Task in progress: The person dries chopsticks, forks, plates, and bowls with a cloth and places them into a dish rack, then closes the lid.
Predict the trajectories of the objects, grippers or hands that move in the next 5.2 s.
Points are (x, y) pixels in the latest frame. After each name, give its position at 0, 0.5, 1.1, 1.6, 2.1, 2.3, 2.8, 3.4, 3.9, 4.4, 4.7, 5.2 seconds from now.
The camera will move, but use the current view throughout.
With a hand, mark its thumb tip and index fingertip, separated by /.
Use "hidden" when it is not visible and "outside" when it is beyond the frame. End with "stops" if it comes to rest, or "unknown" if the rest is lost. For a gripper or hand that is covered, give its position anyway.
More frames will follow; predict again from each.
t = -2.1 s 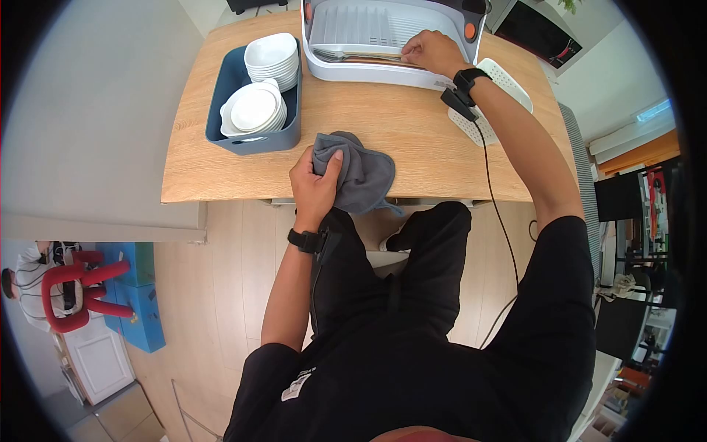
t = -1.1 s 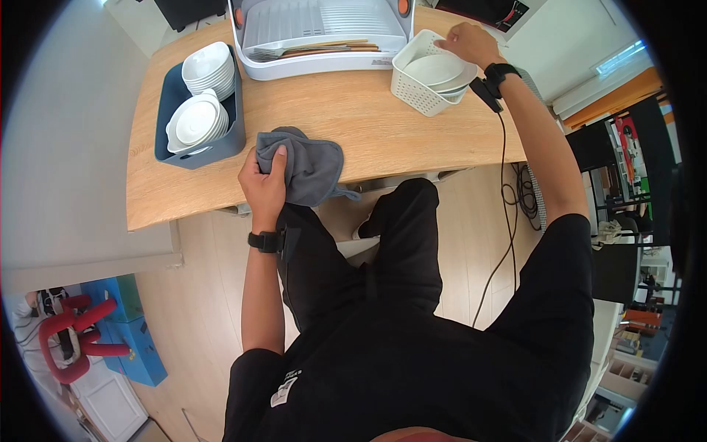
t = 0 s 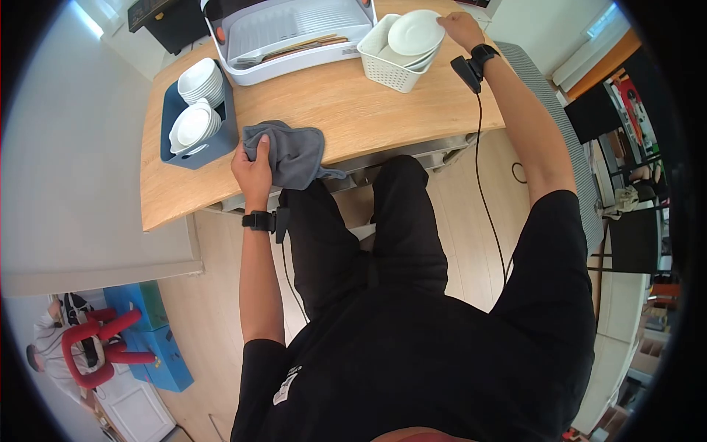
gray cloth: (287, 152) (277, 153) (320, 159) (353, 165) (364, 163) (365, 159) (348, 143) (376, 150) (397, 173) (374, 221) (360, 195) (343, 182)
small white saucer: (416, 33) (453, 64) (429, 166) (369, 188) (398, 171) (401, 163) (389, 181) (417, 183) (401, 218) (425, 175) (414, 170) (397, 168)
left hand: (265, 136)/(264, 136) (244, 138)/(249, 135) (291, 156)/(299, 145) (356, 173)/(352, 158) (383, 194)/(377, 169) (382, 195)/(378, 171) (351, 159)/(347, 144) (362, 161)/(371, 148) (374, 187)/(388, 181) (359, 185)/(377, 178) (360, 175)/(366, 164) (342, 165)/(349, 157)
right hand: (436, 21)/(444, 27) (493, 79)/(478, 71) (445, 189)/(446, 169) (369, 213)/(376, 182) (408, 185)/(397, 173) (420, 178)/(412, 165) (427, 178)/(412, 174) (442, 166)/(431, 159) (415, 199)/(408, 191) (453, 150)/(445, 142) (450, 152)/(435, 144) (438, 160)/(420, 153)

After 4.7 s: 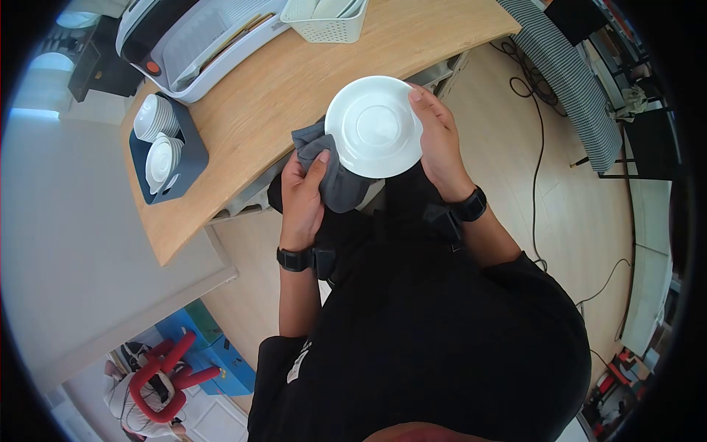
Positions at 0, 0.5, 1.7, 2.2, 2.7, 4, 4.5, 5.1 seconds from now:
gray cloth: (329, 171) (307, 164) (238, 125) (232, 129) (231, 130) (239, 124) (236, 126) (232, 130)
small white saucer: (376, 127) (364, 129) (298, 89) (189, 51) (175, 55) (161, 66) stops
left hand: (321, 151)/(326, 136) (299, 147)/(306, 135) (227, 135)/(221, 140) (223, 139)/(216, 142) (222, 138)/(214, 140) (226, 135)/(222, 141) (223, 136)/(217, 139) (223, 139)/(216, 143)
right hand: (414, 92)/(395, 88) (405, 104)/(386, 101) (334, 70)/(324, 72) (205, 42)/(204, 39) (172, 52)/(181, 45) (194, 54)/(197, 35) outside outside

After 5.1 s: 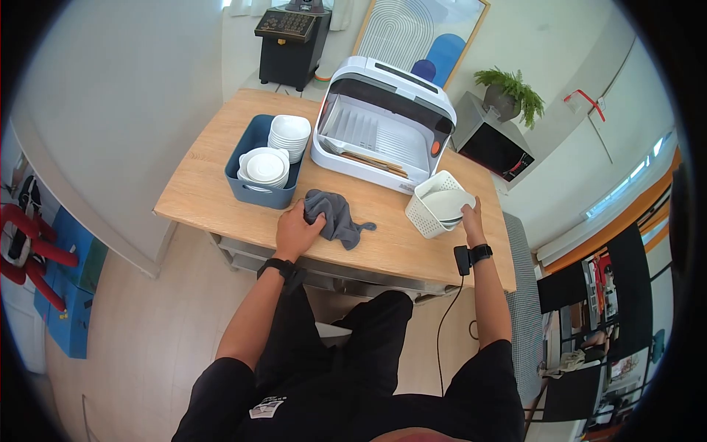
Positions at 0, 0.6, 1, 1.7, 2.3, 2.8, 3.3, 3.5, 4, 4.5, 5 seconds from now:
gray cloth: (333, 217) (334, 217) (335, 218) (344, 228) (409, 263) (417, 269) (403, 258) (396, 243) (385, 240) (409, 265) (393, 290)
round white plate: (449, 204) (463, 205) (468, 223) (426, 293) (406, 306) (407, 286) (418, 283) (416, 284) (414, 290) (411, 302) (436, 292)
left hand: (324, 215)/(311, 209) (324, 215)/(311, 208) (324, 216)/(314, 208) (332, 227)/(330, 212) (405, 282)/(411, 266) (423, 301)/(431, 285) (400, 283)/(409, 267) (391, 263)/(396, 246) (380, 245)/(388, 236) (385, 292)/(395, 275) (394, 285)/(402, 278)
right hand: (463, 206)/(474, 197) (482, 202)/(481, 190) (495, 224)/(479, 211) (449, 293)/(442, 273) (427, 282)/(419, 264) (443, 283)/(432, 270) (453, 284)/(442, 271) (453, 282)/(441, 269) (450, 279)/(440, 268) (441, 289)/(434, 274) (469, 289)/(463, 277)

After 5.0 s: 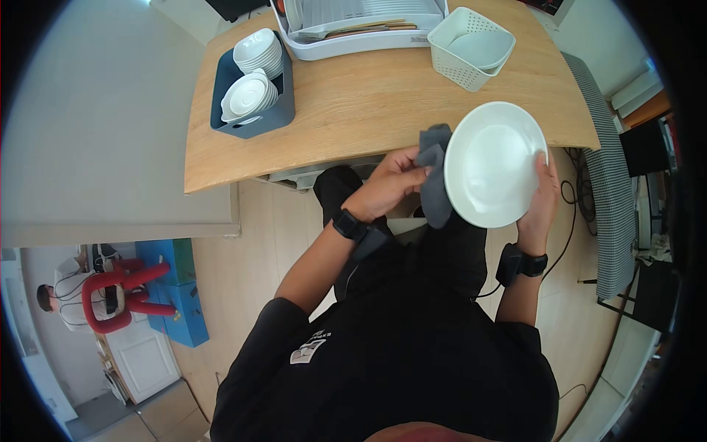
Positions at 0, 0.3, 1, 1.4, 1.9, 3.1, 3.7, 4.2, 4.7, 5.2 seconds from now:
gray cloth: (434, 173) (422, 121) (416, 120) (405, 116) (406, 112) (408, 110) (410, 89) stops
round white plate: (496, 165) (525, 173) (523, 150) (376, 11) outside outside stops
left hand: (432, 167)/(443, 155) (410, 112)/(425, 99) (409, 91)/(426, 90) (399, 81)/(412, 83) (398, 81)/(412, 83) (397, 77)/(411, 78) (393, 62)/(402, 63) (385, 56)/(397, 55) stops
right hand: (539, 155)/(529, 138) (561, 179)/(548, 166) (552, 150)/(535, 137) outside outside outside (516, 37)/(535, 30) (484, 28)/(497, 14) (487, 36)/(501, 28) (492, 45)/(506, 23)

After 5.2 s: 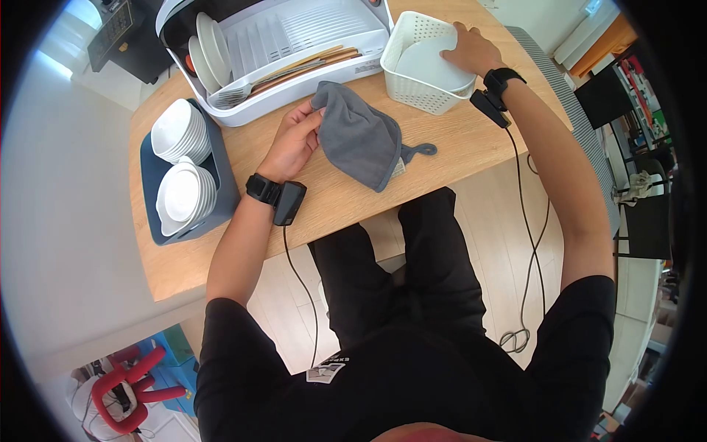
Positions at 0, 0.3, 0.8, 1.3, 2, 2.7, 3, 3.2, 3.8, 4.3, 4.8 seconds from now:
pale blue square plate: (435, 65) (436, 64) (439, 61) (437, 62) (428, 52) (410, 42) (411, 43) (411, 44) (418, 50) (413, 54) (411, 42)
right hand: (445, 52)/(456, 21) (449, 49)/(458, 28) (459, 47)/(468, 26) (449, 44)/(461, 30) (433, 13)/(446, 8) (391, 9)/outside (399, 12)/outside (397, 12)/outside (413, 20)/outside (392, 21)/outside (394, 23)/outside

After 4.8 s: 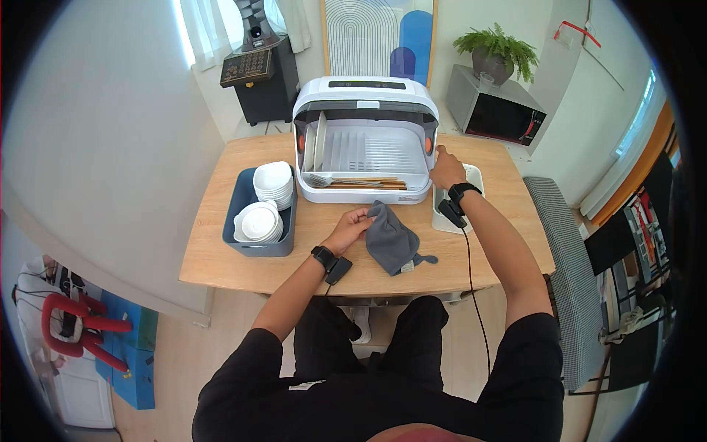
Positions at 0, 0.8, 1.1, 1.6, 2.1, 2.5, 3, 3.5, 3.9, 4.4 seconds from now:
gray cloth: (391, 238) (387, 260) (385, 263) (384, 262) (387, 264) (390, 266) (413, 280) (421, 299) (404, 275) (393, 279)
pale blue square plate: (441, 190) (445, 186) (455, 185) (474, 166) (507, 238) (444, 309) (410, 324) (426, 296) (431, 308) (427, 321)
left hand: (374, 217)/(380, 216) (368, 249)/(368, 244) (371, 256)/(367, 247) (372, 256)/(366, 247) (373, 259)/(370, 249) (377, 260)/(373, 248) (419, 300)/(417, 284) (427, 329)/(436, 314) (405, 292)/(403, 276) (387, 285)/(393, 271)
right hand: (436, 173)/(440, 148) (449, 177)/(449, 149) (464, 170)/(459, 148) (496, 149)/(498, 134) (529, 244)/(514, 233) (486, 307)/(468, 293) (442, 305)/(416, 295) (472, 302)/(446, 287) (478, 305)/(454, 290) (478, 308)/(454, 299)

